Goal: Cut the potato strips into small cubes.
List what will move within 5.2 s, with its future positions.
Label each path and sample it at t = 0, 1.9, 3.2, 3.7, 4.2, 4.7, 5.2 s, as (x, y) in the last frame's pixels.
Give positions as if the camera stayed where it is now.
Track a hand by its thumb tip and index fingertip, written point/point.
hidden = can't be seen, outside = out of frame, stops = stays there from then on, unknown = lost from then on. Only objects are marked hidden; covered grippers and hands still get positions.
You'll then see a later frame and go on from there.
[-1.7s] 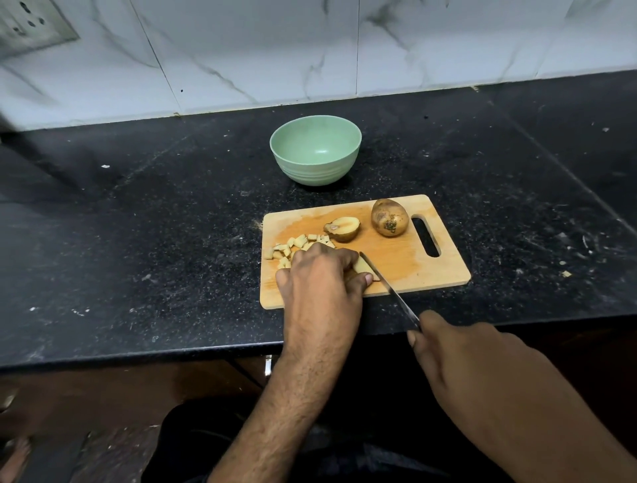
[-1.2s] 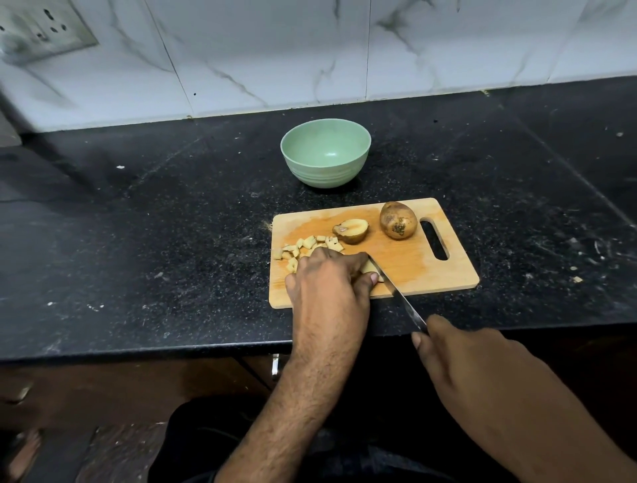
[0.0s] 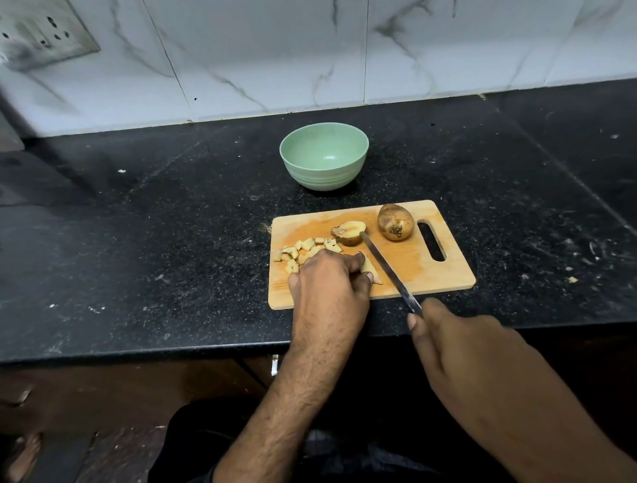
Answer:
steel kitchen knife: (399, 284) (398, 313) (391, 298) (419, 301) (417, 304) (410, 297) (410, 299)
left hand: (369, 267)/(360, 249) (365, 265)/(368, 255) (364, 262)/(366, 263) (402, 267)/(364, 251) (371, 264)/(366, 258) (378, 266)/(369, 253) (371, 260)/(369, 258)
right hand: (409, 304)/(424, 327) (413, 342)/(420, 353) (396, 312)/(413, 329) (426, 319)/(459, 350) (430, 324)/(465, 360) (422, 317)/(451, 348) (421, 318)/(450, 348)

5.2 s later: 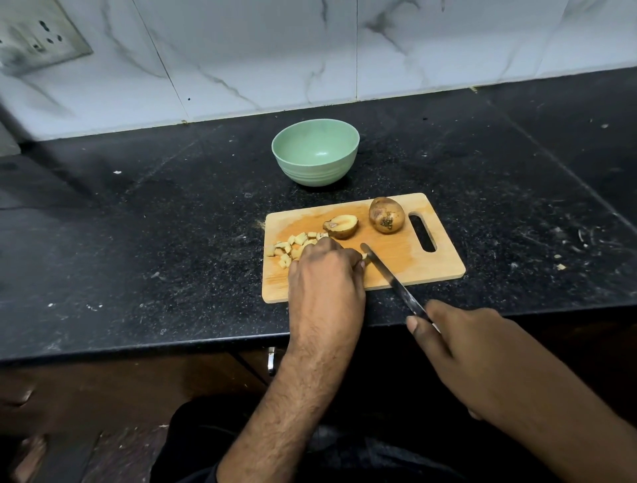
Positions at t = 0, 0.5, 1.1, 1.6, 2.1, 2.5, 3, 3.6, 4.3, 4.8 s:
steel kitchen knife: (399, 288) (397, 287) (392, 287) (391, 289) (384, 284) (417, 314) (398, 296) (385, 292) (412, 315) (375, 293)
left hand: (362, 252)/(360, 251) (366, 256)/(359, 252) (359, 255)/(357, 247) (358, 254)/(355, 249) (356, 256)/(356, 252) (357, 259)/(351, 256) (353, 264)/(351, 256) (351, 260)/(351, 253) (351, 264)/(348, 262) (346, 266)/(347, 263)
right hand: (410, 306)/(438, 335) (404, 309)/(434, 333) (407, 305)/(430, 332) (403, 307)/(424, 326) (397, 301)/(414, 325) (430, 338)/(453, 358) (414, 314)/(442, 343) (397, 312)/(419, 331) (426, 339)/(452, 359) (389, 310)/(410, 333)

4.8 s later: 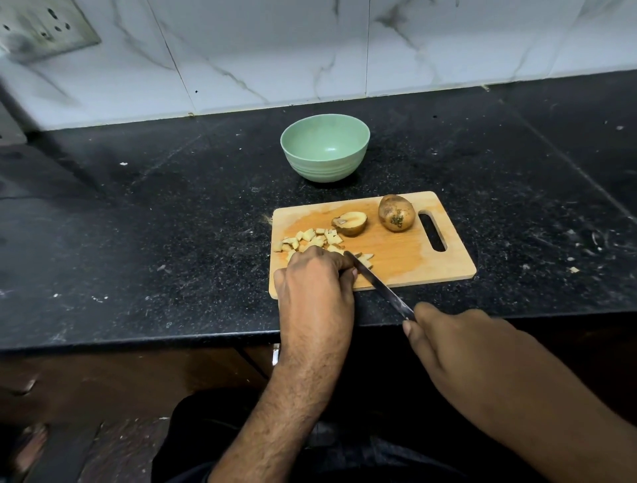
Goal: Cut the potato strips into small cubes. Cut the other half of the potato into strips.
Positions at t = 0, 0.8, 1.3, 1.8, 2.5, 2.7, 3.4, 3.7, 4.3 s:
steel kitchen knife: (386, 292) (418, 303) (406, 290) (393, 286) (375, 265) (382, 252) (416, 238) (424, 211) (401, 203)
pale potato strips: (362, 261) (361, 263) (355, 259) (334, 252) (326, 247) (327, 246) hidden hidden hidden
brown-skinned potato half: (350, 223) (350, 223) (350, 223) (350, 223) (350, 223) (350, 223) (369, 226) (390, 241) (389, 254)
left hand: (355, 263)/(356, 260) (350, 259)/(345, 258) (368, 258)/(364, 248) (351, 261)/(332, 237) (344, 248)/(325, 226) (352, 245)/(328, 213) (380, 235)/(362, 203) (400, 260)/(380, 214) (401, 275)/(384, 223)
right hand: (400, 309)/(421, 333) (437, 331)/(459, 353) (421, 310)/(445, 338) (401, 307)/(424, 335) (388, 286)/(399, 304) (393, 275)/(408, 293) (422, 263)/(433, 281) (435, 251)/(441, 269) (391, 251)/(395, 236)

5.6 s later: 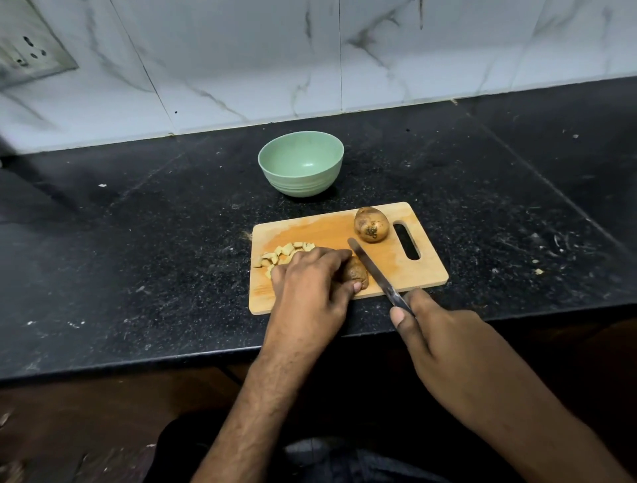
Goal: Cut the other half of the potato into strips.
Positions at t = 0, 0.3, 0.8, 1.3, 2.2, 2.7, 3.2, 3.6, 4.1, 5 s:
steel kitchen knife: (384, 284) (383, 280) (387, 284) (382, 289) (383, 283) (370, 276) (410, 317) (379, 284) (385, 284) (380, 291)
left hand: (362, 277)/(352, 245) (366, 268)/(351, 244) (360, 269)/(348, 241) (356, 266)/(347, 251) (359, 263)/(347, 245) (359, 264)/(352, 254) (362, 266)/(353, 245) (374, 275)/(354, 253) (358, 267)/(352, 257) unknown
right hand: (394, 303)/(399, 315) (398, 299)/(413, 321) (406, 301)/(433, 335) (395, 306)/(418, 328) (396, 298)/(415, 322) (388, 299)/(389, 300) (427, 329)/(445, 367) (391, 301)/(398, 317) (399, 301)/(412, 324) (395, 305)/(402, 316)

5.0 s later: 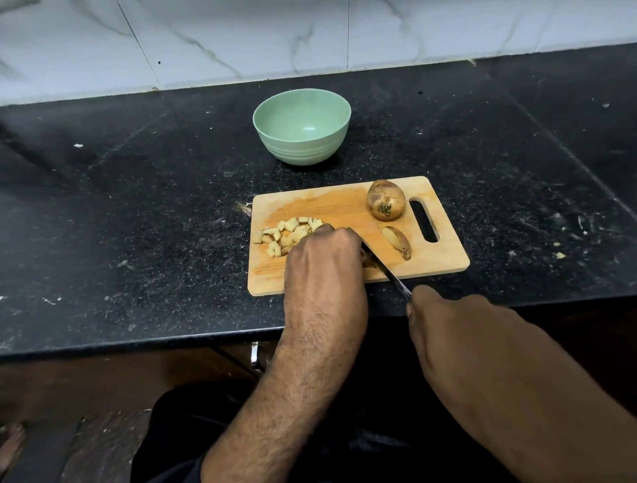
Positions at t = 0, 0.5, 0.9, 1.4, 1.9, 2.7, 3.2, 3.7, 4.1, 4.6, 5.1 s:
steel kitchen knife: (389, 274) (408, 296) (412, 289) (385, 278) (388, 283) (427, 267) (443, 274) (434, 275) (417, 262) (417, 262) (399, 250)
brown-skinned potato half: (362, 249) (361, 248) (362, 249) (362, 248) (362, 248) (358, 233) (365, 237) (372, 240) (368, 243) stops
right hand: (406, 290)/(412, 303) (418, 327)/(436, 345) (420, 320)/(447, 350) (401, 302)/(412, 318) (410, 312)/(414, 325) (445, 291)/(470, 327) (452, 295)/(481, 328) (436, 295)/(452, 311) (434, 286)/(452, 321) (432, 283)/(437, 300) (415, 276)/(417, 280)

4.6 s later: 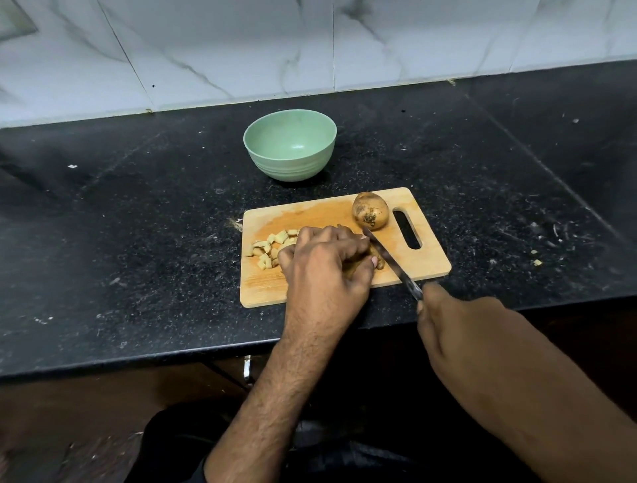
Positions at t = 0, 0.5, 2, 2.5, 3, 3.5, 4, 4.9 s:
steel kitchen knife: (400, 272) (385, 261) (414, 269) (414, 270) (404, 264) (428, 296) (423, 278) (392, 268)
brown-skinned potato half: (354, 259) (354, 255) (359, 260) (359, 258) (358, 256) (357, 257) (355, 254) (339, 236)
left hand: (377, 256)/(369, 238) (376, 257)/(370, 239) (384, 252)/(370, 232) (387, 252)/(373, 243) (387, 252)/(375, 243) (386, 250)/(372, 240) (384, 258)/(365, 222) (347, 236)/(341, 213)
right hand: (415, 292)/(421, 309) (400, 286)/(403, 290) (431, 287)/(452, 319) (428, 288)/(452, 319) (415, 284)/(426, 302) (444, 323)/(464, 343) (438, 303)/(461, 337) (408, 283)/(416, 310)

